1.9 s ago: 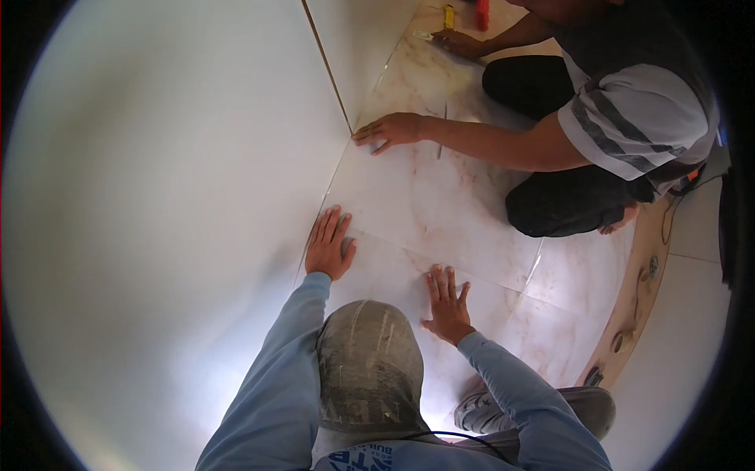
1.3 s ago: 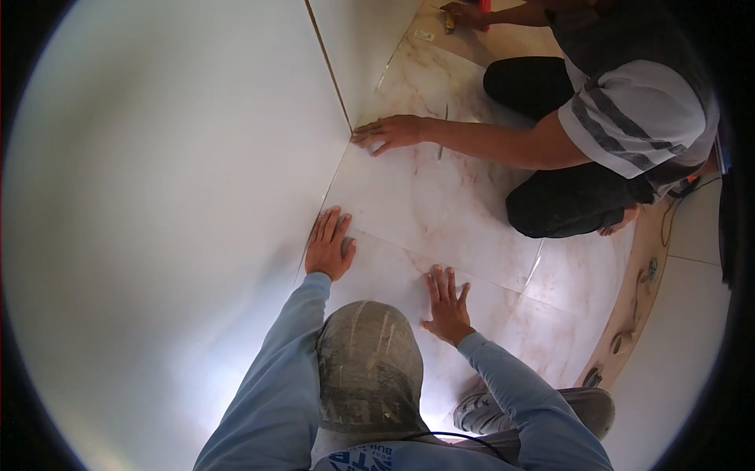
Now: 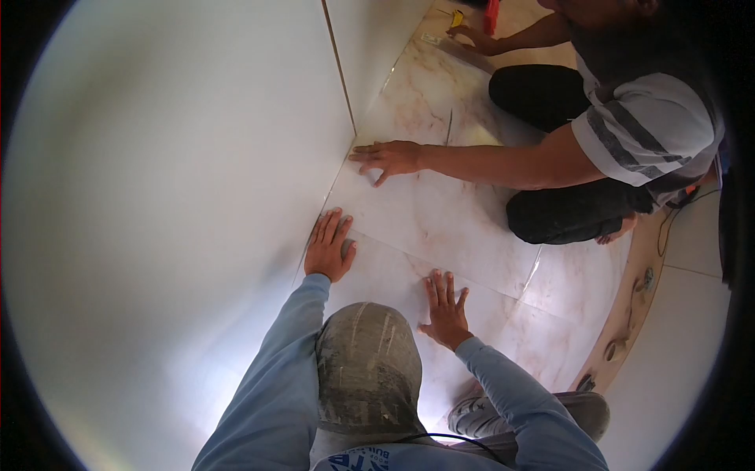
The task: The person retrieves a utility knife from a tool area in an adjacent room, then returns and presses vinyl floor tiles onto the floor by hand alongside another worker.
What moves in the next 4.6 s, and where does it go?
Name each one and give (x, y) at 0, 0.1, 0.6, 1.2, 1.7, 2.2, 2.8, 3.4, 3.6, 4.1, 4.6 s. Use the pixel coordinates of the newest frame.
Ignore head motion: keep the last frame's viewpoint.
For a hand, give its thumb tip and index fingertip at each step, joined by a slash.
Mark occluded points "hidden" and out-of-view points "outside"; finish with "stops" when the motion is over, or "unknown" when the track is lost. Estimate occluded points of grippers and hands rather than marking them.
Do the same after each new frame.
right hand: (420, 331)/(430, 280) (420, 331)/(430, 280) (420, 331)/(430, 280) (421, 330)/(431, 280) (423, 330)/(431, 281) (484, 319)/(484, 294) (522, 305)/(543, 281) (535, 300)/(542, 283) stops

